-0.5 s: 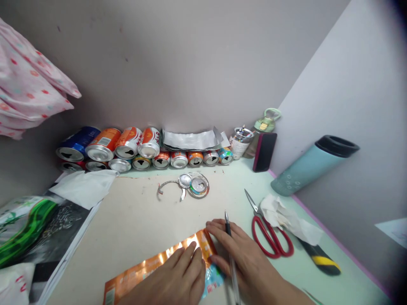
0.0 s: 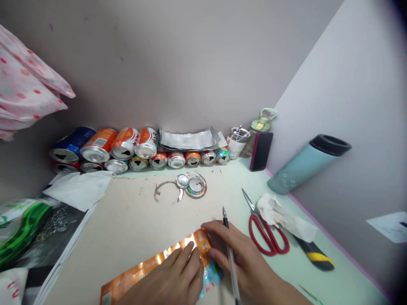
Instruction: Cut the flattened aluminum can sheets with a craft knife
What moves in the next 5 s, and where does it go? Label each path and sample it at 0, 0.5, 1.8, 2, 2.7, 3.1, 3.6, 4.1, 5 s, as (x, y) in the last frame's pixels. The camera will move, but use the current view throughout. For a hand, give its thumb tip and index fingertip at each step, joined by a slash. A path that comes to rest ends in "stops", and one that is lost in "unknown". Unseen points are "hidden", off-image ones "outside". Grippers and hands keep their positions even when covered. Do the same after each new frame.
flattened orange and blue aluminum can sheet: (163, 279) (164, 277) (164, 280) (166, 278) (160, 296) (164, 293) stops
clear pen with black grip: (231, 256) (241, 240) (242, 263) (243, 263) (252, 236) (249, 251) stops
left hand: (199, 279)/(200, 262) (200, 276)/(202, 258) (201, 284)/(204, 262) (196, 280)/(203, 263) (185, 283)/(194, 265) (195, 300)/(202, 259) (198, 295)/(204, 259) stops
right hand: (212, 247)/(203, 230) (214, 231)/(210, 223) (217, 260)/(206, 240) (217, 255)/(206, 240) (225, 225)/(225, 238) (218, 241)/(233, 254) (216, 242)/(230, 255) (215, 243)/(228, 257) (216, 247)/(229, 259)

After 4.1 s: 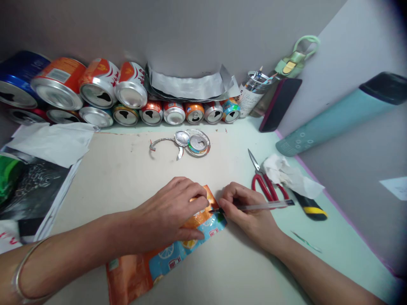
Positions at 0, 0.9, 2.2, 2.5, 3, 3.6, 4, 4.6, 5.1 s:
left hand: (200, 237)/(206, 211) (199, 238)/(206, 211) (198, 237)/(207, 210) (198, 238)/(207, 210) (197, 246)/(209, 211) (196, 244)/(209, 210) stops
right hand: (219, 199)/(232, 212) (220, 203)/(234, 213) (222, 208)/(236, 214) (222, 210)/(238, 215) (220, 197)/(233, 208) (219, 203)/(232, 212) stops

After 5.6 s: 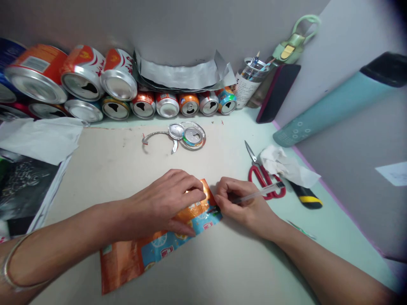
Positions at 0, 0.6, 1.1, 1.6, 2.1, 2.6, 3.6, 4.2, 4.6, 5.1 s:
flattened orange and blue aluminum can sheet: (160, 228) (161, 227) (160, 227) (160, 227) (160, 227) (160, 227) (158, 227) (157, 222) (159, 217) (158, 215)
clear pen with black grip: (248, 197) (247, 197) (244, 196) (246, 197) (246, 198) (245, 199) (244, 194) (245, 200) (242, 202) (240, 203)
left hand: (192, 234)/(205, 203) (193, 235)/(204, 202) (194, 235)/(208, 201) (192, 234)/(205, 203) (193, 235)/(204, 203) (194, 235)/(205, 204) (194, 245)/(202, 206) (197, 247)/(197, 212) (198, 238)/(197, 208) (197, 238)/(196, 208)
right hand: (216, 200)/(229, 206) (215, 202)/(230, 208) (211, 191)/(226, 202) (213, 195)/(227, 204) (214, 200)/(227, 207) (214, 202)/(229, 208) (217, 201)/(229, 199) (217, 195)/(233, 201) (214, 194)/(229, 204) (213, 195)/(226, 204)

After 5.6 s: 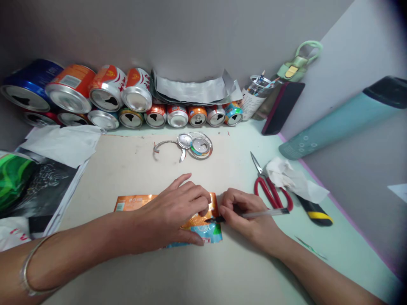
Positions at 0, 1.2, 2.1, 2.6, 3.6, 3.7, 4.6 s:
right hand: (219, 206)/(232, 216) (219, 213)/(237, 222) (218, 217)/(237, 225) (219, 206)/(232, 218) (218, 209)/(232, 220) (217, 209)/(232, 220) (218, 213)/(234, 219)

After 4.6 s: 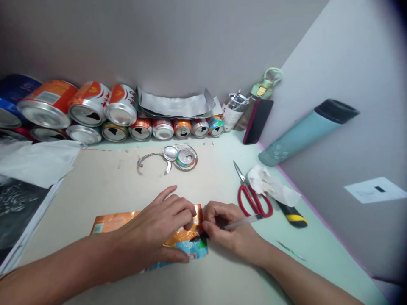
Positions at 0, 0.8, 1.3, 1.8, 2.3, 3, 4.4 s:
right hand: (202, 225)/(218, 230) (201, 225)/(218, 233) (201, 226)/(218, 234) (202, 228)/(219, 236) (200, 217)/(215, 228) (202, 219)/(215, 230) (199, 223)/(216, 234)

